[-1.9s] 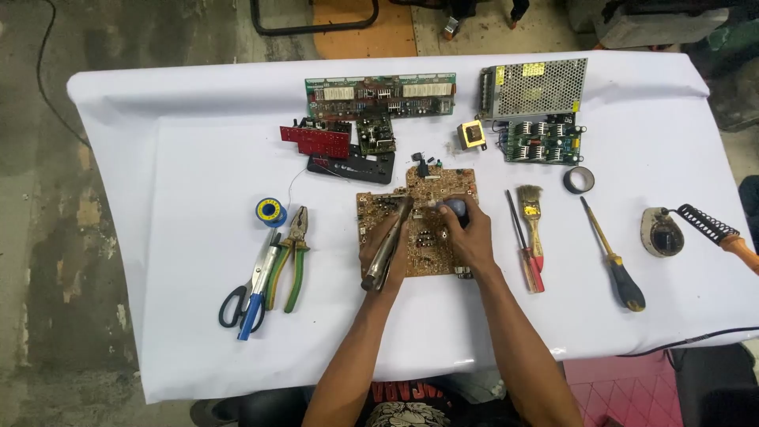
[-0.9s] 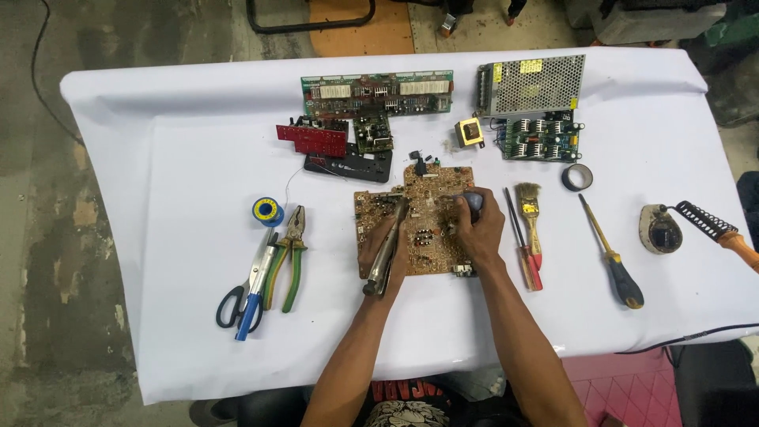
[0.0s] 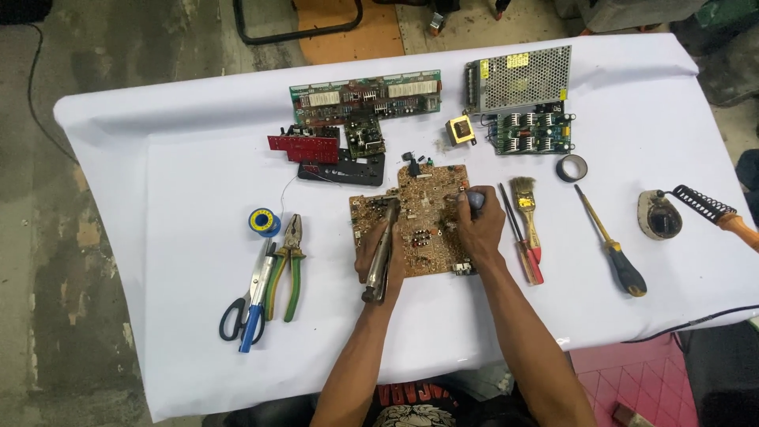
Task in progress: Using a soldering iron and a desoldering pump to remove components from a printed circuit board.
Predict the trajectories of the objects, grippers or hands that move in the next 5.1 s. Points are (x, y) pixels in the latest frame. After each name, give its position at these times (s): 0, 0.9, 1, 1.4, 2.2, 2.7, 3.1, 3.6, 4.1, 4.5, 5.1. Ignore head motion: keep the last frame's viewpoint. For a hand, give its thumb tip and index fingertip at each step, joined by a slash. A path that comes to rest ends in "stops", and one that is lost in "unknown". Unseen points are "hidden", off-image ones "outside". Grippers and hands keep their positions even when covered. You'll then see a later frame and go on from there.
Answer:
short blue-handled screwdriver: (473, 200) (483, 201) (483, 200) (481, 199) (456, 196) (440, 204) (437, 205) (433, 205) (440, 204) stops
right hand: (460, 194)/(467, 193) (470, 193)/(477, 193) (473, 191)/(477, 193) (471, 190)/(477, 191) (440, 195)/(447, 189) (425, 205)/(432, 197) (424, 206)/(431, 196) (422, 207)/(429, 196) (427, 204)/(432, 195) stops

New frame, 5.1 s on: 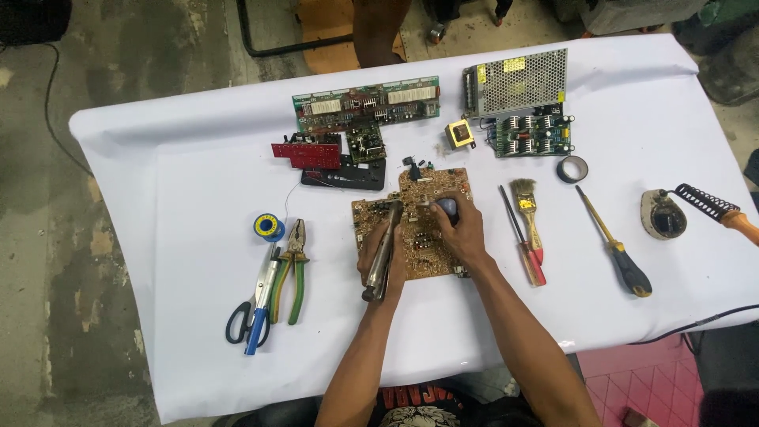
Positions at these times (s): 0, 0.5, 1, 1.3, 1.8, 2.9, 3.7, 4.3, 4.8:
short blue-handled screwdriver: (445, 208) (435, 209) (437, 206) (440, 207) (449, 200) (438, 198) (442, 199) (424, 205) (424, 204)
right hand: (429, 206)/(437, 199) (421, 209)/(427, 203) (425, 207)/(432, 200) (427, 207)/(435, 199) (434, 198)/(442, 191) (427, 196)/(434, 188) (428, 195)/(434, 192) (411, 210)/(418, 200) (414, 205)/(421, 195)

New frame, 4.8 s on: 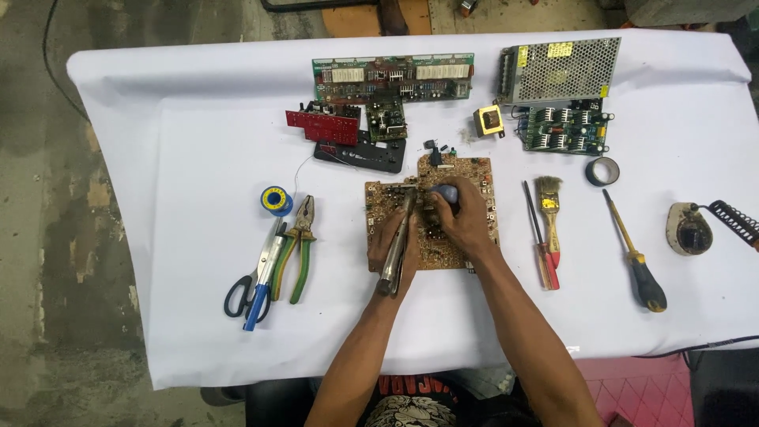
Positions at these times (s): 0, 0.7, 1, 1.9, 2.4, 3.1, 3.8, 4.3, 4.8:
short blue-handled screwdriver: (444, 193) (459, 191) (456, 190) (465, 188) (465, 191) (466, 190) (461, 200) (461, 201) (456, 207)
right hand: (432, 193)/(441, 184) (444, 188)/(451, 182) (441, 187)/(451, 179) (455, 180)/(463, 174) (449, 185)/(459, 180) (453, 183)/(461, 178) (448, 197)/(452, 193) (446, 199)/(453, 190) (442, 210)/(447, 198)

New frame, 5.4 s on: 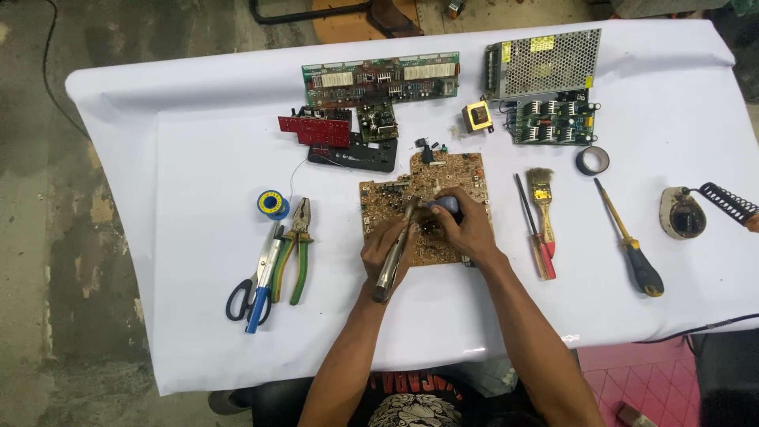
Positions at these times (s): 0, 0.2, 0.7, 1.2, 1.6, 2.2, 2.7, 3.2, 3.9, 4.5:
metal locking pliers: (395, 250) (390, 248) (392, 246) (386, 248) (375, 262) (382, 268) (386, 263) (384, 255) (387, 258) (393, 262)
short blue-handled screwdriver: (445, 205) (453, 199) (454, 197) (462, 209) (464, 219) (460, 223) (457, 222) (465, 219) stops
left hand: (415, 224)/(411, 221) (406, 222)/(401, 218) (410, 221)/(404, 216) (409, 221)/(402, 217) (404, 237)/(396, 234) (408, 241)/(402, 239) (413, 240)/(407, 236) (411, 237)/(403, 231) (413, 236)/(404, 231) (416, 236)/(409, 232)
right hand: (433, 208)/(436, 197) (443, 197)/(445, 190) (439, 199)/(447, 187) (447, 210)/(449, 202) (450, 222)/(454, 212) (449, 225)/(454, 212) (445, 225)/(449, 214) (456, 220)/(462, 211) (447, 227)/(453, 215) (451, 226)/(459, 216)

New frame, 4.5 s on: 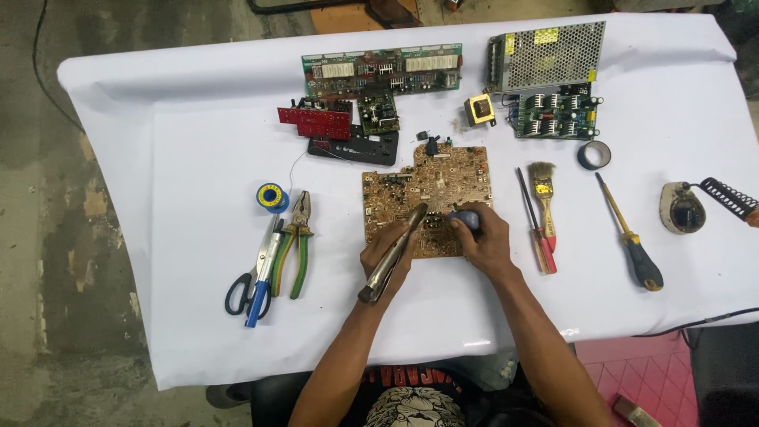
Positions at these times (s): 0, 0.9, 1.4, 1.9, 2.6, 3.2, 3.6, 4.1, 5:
short blue-handled screwdriver: (464, 218) (458, 217) (484, 219) (477, 211) (454, 221) (510, 377) (495, 302) (451, 222) (448, 227)
right hand: (450, 220)/(459, 209) (446, 221)/(456, 208) (475, 219)/(489, 209) (467, 213)/(479, 201) (441, 228)/(452, 212) (515, 380)/(507, 368) (488, 308)/(497, 292) (440, 226)/(454, 213) (436, 231)/(446, 217)

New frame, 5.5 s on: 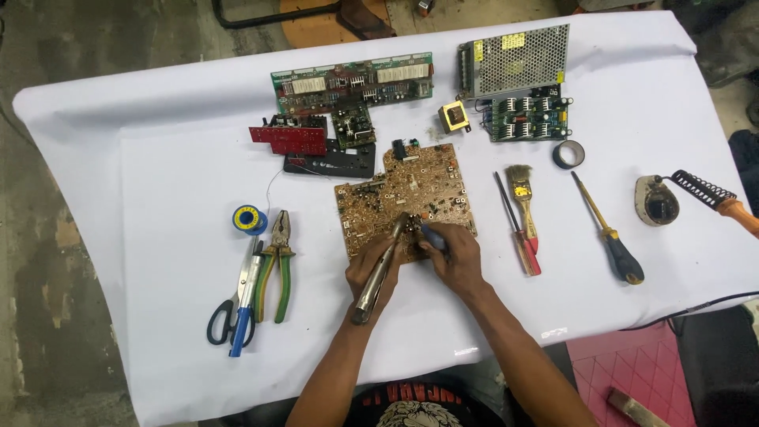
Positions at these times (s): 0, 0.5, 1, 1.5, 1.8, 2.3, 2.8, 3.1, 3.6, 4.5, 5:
metal locking pliers: (379, 272) (378, 272) (379, 271) (378, 273) (377, 271) (371, 265) (371, 256) (369, 255) (365, 255) (380, 259) (378, 260)
short blue-handled screwdriver: (433, 237) (431, 238) (433, 237) (427, 243) (444, 229) (431, 214) (437, 206) (436, 210) (436, 209) (442, 209) (446, 195)
left hand: (399, 241)/(393, 238) (400, 242)/(392, 240) (400, 243)/(392, 240) (398, 244)/(391, 241) (397, 241)/(390, 239) (392, 236)/(384, 233) (391, 227)/(383, 225) (390, 229)/(381, 226) (387, 228)/(376, 225) (399, 231)/(394, 230) (395, 232)/(390, 229)
right hand: (419, 243)/(428, 227) (419, 242)/(426, 227) (418, 240)/(426, 226) (416, 245)/(421, 231) (431, 232)/(442, 220) (420, 217)/(429, 202) (424, 209)/(433, 197) (424, 209)/(434, 200) (425, 210)/(436, 200) (432, 209)/(441, 199) (434, 192)/(443, 185)

